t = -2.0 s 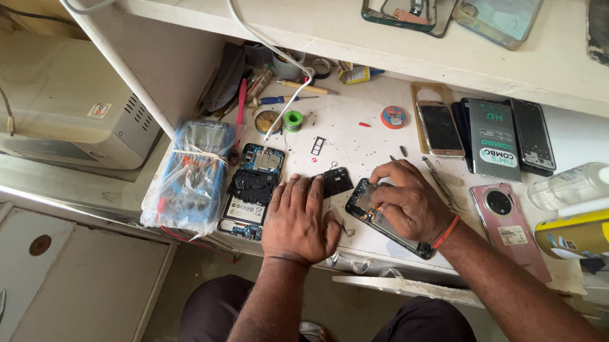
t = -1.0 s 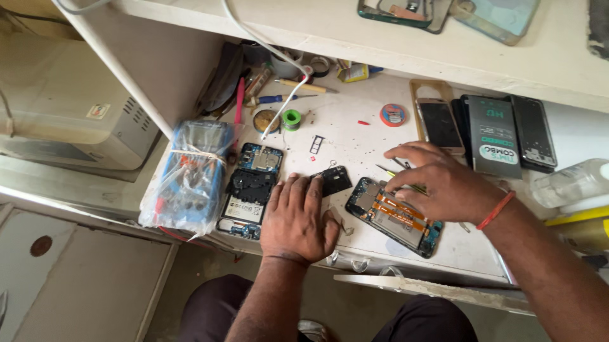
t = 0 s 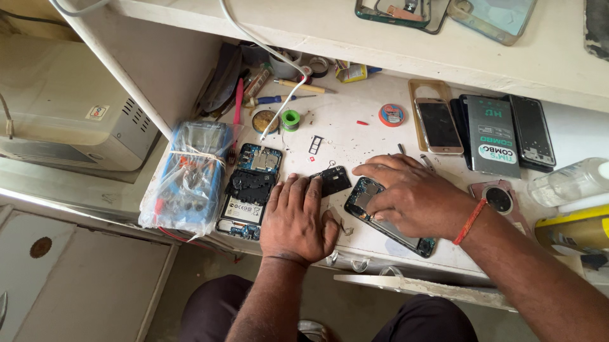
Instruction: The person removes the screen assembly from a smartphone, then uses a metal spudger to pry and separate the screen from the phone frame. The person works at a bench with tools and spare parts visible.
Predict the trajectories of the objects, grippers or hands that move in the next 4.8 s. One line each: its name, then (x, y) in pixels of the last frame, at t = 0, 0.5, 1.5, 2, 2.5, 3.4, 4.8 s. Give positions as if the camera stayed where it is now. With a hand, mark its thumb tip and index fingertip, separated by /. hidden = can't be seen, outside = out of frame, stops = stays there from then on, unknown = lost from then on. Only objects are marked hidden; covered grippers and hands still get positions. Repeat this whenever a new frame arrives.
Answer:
left hand: (328, 213)/(314, 175) (329, 215)/(313, 176) (325, 213)/(312, 175) (324, 215)/(312, 177) (323, 216)/(312, 176) (322, 216)/(310, 176) (385, 228)/(372, 188)
right hand: (378, 222)/(369, 215) (376, 219)/(367, 213) (432, 238)/(433, 232) (418, 235)/(425, 237) (417, 235)/(424, 236) (414, 231)/(418, 233) (414, 223)/(420, 231)

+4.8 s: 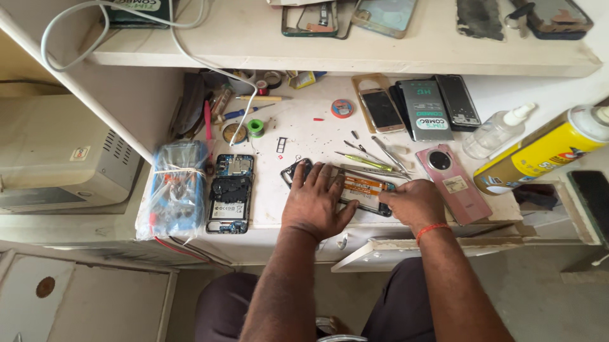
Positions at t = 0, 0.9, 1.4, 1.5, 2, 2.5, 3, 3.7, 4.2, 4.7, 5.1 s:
left hand: (355, 203)/(339, 172) (347, 197)/(333, 168) (347, 199)/(332, 173) (348, 196)/(335, 167) (347, 196)/(334, 168) (343, 196)/(330, 162) (342, 194)/(328, 154) (344, 194)/(323, 154) (349, 192)/(329, 153) (308, 99)/(296, 77) (324, 152)/(317, 129)

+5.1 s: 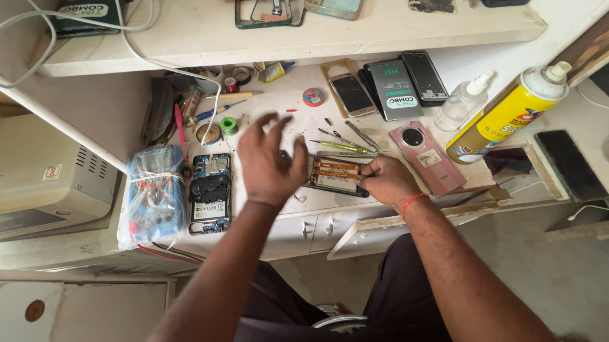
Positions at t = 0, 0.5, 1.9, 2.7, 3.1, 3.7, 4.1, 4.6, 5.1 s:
left hand: (298, 141)/(289, 118) (322, 185)/(316, 160) (297, 170)/(267, 142) (296, 168)/(270, 142) (302, 174)/(282, 144) (295, 168)/(274, 143) (305, 177)/(289, 153) (335, 196)/(308, 161) (337, 196)/(311, 164)
right hand: (356, 180)/(363, 179) (355, 181)/(364, 180) (352, 183)/(359, 184) (350, 182)/(360, 182) (357, 182)/(365, 180) (356, 186)/(362, 163) (360, 193)/(364, 171) (367, 192)/(363, 177) (373, 196)/(365, 179)

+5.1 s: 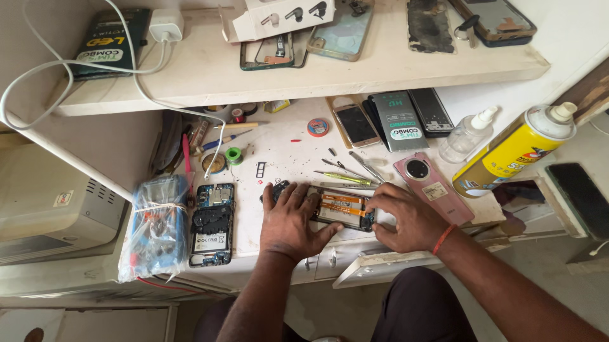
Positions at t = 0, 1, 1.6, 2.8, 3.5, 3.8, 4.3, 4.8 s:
black phone frame with orange flex cables: (339, 208) (340, 203) (339, 197) (343, 197) (338, 190) (335, 195) (342, 186) (364, 155)
left hand: (341, 227)/(315, 193) (339, 216)/(304, 179) (325, 203)/(297, 182) (332, 213)/(302, 176) (316, 202)/(294, 179) (311, 205)/(295, 179) (310, 208)/(300, 188) (311, 207)/(300, 186)
right hand: (378, 227)/(369, 210) (371, 222)/(370, 200) (374, 211)/(372, 196) (353, 230)/(360, 193) (345, 219)/(356, 180) (344, 221)/(356, 181) (347, 211)/(358, 182) (384, 166)/(362, 162)

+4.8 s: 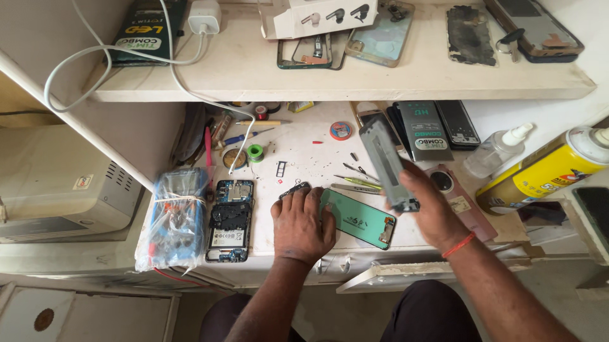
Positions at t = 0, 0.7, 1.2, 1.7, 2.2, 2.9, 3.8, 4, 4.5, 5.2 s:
black phone frame with orange flex cables: (387, 163) (344, 199) (322, 200) (304, 194) (301, 192) (313, 194) (318, 194) (313, 192) (313, 191) (321, 196)
green-backed phone screen: (360, 219) (360, 219) (360, 219) (360, 219) (363, 201) (429, 173) (424, 182) stops
steel tweezers: (367, 191) (367, 191) (367, 191) (367, 191) (367, 191) (367, 191) (358, 171) (356, 167) (361, 170) (367, 173)
yellow-green precision screwdriver: (360, 181) (360, 181) (360, 181) (360, 181) (360, 181) (360, 181) (360, 181) (360, 181) (349, 188) (358, 175)
left hand: (328, 211)/(318, 189) (315, 205)/(317, 199) (306, 195)/(302, 208) (283, 188)/(289, 205) (280, 189)/(286, 206) (294, 185)/(295, 201) (298, 186)/(299, 200) (293, 185)/(295, 200) (292, 185)/(295, 199) (303, 188)/(300, 202)
right hand: (408, 175)/(384, 169) (374, 196)/(335, 205) (348, 207)/(331, 204) (372, 251)/(378, 213) (391, 221)/(391, 208) (431, 201)/(431, 182) (370, 190)/(370, 187) (375, 174)/(377, 171) (377, 200)/(372, 190) (361, 187)/(358, 191)

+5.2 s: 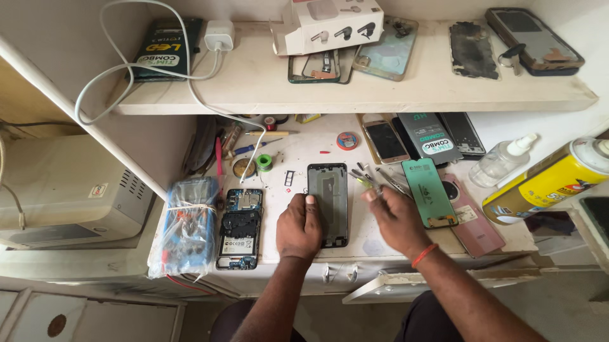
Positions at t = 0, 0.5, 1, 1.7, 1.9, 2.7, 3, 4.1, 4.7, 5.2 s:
black phone frame with orange flex cables: (328, 204) (350, 204) (368, 214) (369, 219) (366, 226) (358, 228) (359, 230) (358, 221) stops
silver metal spudger: (391, 181) (391, 181) (391, 181) (391, 181) (391, 181) (391, 181) (379, 181) (428, 270) (416, 283) (415, 282)
steel tweezers: (373, 182) (374, 191) (389, 200) (385, 198) (378, 203) (376, 204) (386, 192) (391, 184) stops
left hand: (310, 197)/(307, 211) (309, 197)/(313, 212) (310, 203)/(312, 213) (327, 220)/(327, 215) (339, 228)/(338, 216) (346, 236)/(335, 209) (346, 237)/(338, 217) (374, 270)/(352, 210) stops
right hand: (368, 195)/(364, 200) (366, 204)/(372, 218) (385, 212)/(379, 221) (383, 213)/(392, 224) (377, 217)/(388, 224) (376, 215)/(383, 213) (387, 206)/(398, 207) (407, 261)/(410, 248) (403, 271)/(406, 260) (401, 272)/(405, 260)

